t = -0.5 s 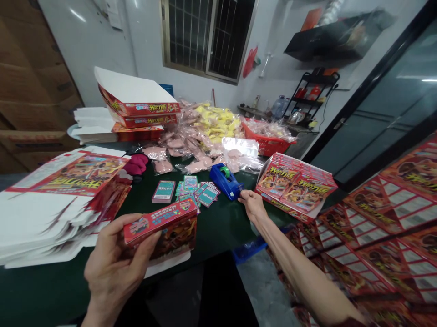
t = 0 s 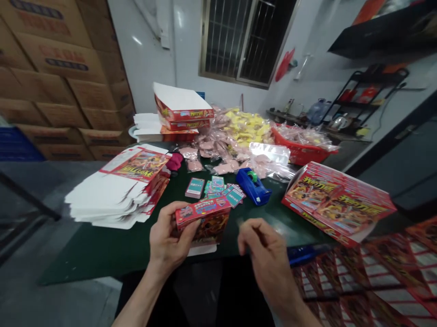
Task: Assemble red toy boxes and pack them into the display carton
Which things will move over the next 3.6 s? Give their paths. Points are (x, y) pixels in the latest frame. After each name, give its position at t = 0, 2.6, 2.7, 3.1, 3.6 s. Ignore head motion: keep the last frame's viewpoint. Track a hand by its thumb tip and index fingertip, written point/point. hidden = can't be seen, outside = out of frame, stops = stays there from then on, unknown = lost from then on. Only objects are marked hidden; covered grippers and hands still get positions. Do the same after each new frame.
red toy box: (205, 223) hidden hidden (201, 240) (203, 227)
bagged pink toy: hidden hidden (265, 135) (220, 182) (209, 198)

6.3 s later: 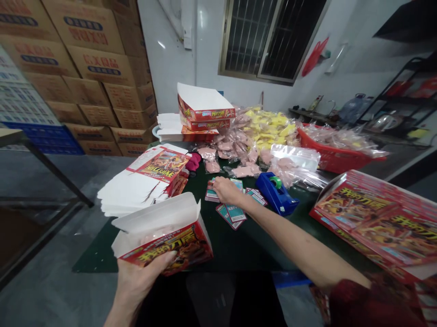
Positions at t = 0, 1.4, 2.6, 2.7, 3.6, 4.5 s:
red toy box: (166, 239) (214, 230) (222, 249) (221, 251) (210, 234) (219, 232)
left hand: (175, 244)/(166, 231) (199, 229)/(197, 213) (206, 227)/(204, 218) (207, 226)/(209, 224) (212, 230)/(205, 219) (218, 229)/(212, 219)

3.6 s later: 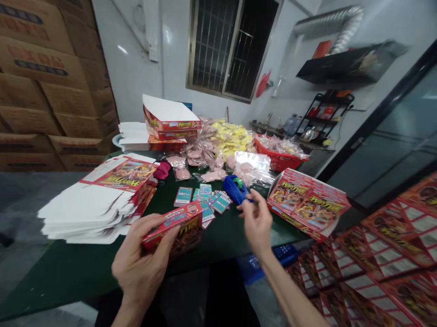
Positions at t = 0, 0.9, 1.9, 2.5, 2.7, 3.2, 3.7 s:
red toy box: (176, 231) (186, 229) (191, 229) (190, 223) (183, 228) (294, 228) (318, 207)
left hand: (179, 227)/(171, 218) (185, 226)/(178, 217) (187, 229)/(176, 217) (188, 219)/(190, 210) (180, 224)/(185, 208) (281, 218)/(277, 195) (288, 231)/(297, 212)
right hand: (244, 202)/(245, 191) (252, 184)/(252, 185) (193, 224)/(195, 240) (177, 243)/(185, 262) (194, 256)/(196, 263) (327, 226)/(320, 209) (339, 202)/(335, 195)

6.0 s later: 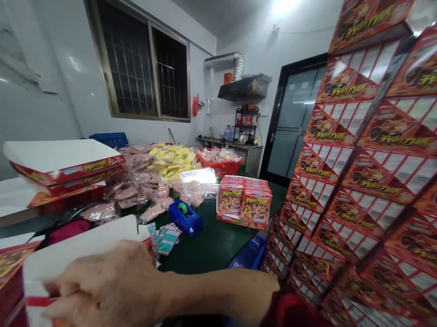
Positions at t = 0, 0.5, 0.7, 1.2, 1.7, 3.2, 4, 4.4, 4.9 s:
red toy box: hidden hidden hidden (113, 294) (126, 302) (119, 325) (124, 320) (124, 323) (128, 316)

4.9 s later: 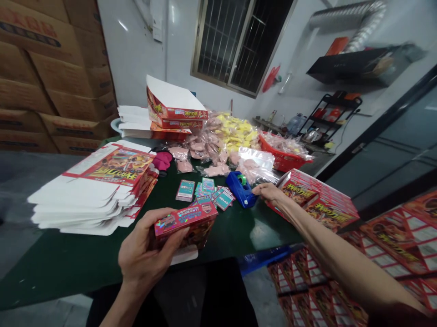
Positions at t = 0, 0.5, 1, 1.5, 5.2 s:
red toy box: (187, 228) (186, 228) (187, 224) (189, 228) (179, 212)
left hand: (182, 227)/(172, 212) (182, 225)/(170, 210) (184, 224)/(171, 211) (185, 229)/(195, 214) (185, 205)/(185, 199)
right hand: (252, 185)/(252, 187) (256, 195)/(254, 195) (224, 222)/(223, 235) (193, 219)/(196, 241) unknown

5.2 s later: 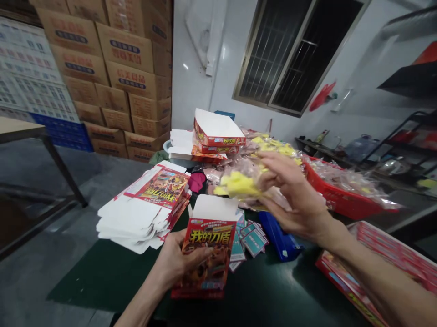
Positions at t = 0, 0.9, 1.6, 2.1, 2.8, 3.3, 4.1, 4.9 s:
red toy box: (207, 254) (224, 282) (212, 260) (210, 261) (211, 262) (178, 262) (165, 260) (160, 263)
bagged yellow toy: hidden (255, 249) (219, 216) (219, 243) hidden hidden hidden hidden
teal game card: hidden hidden hidden hidden hidden (252, 247) (242, 217) (219, 213)
left hand: (215, 250)/(215, 237) (230, 297)/(232, 274) (214, 268)/(215, 249) (211, 285)/(213, 258) (212, 286)/(210, 268) (181, 273)/(172, 258) (172, 270)/(162, 251) (163, 274)/(153, 245)

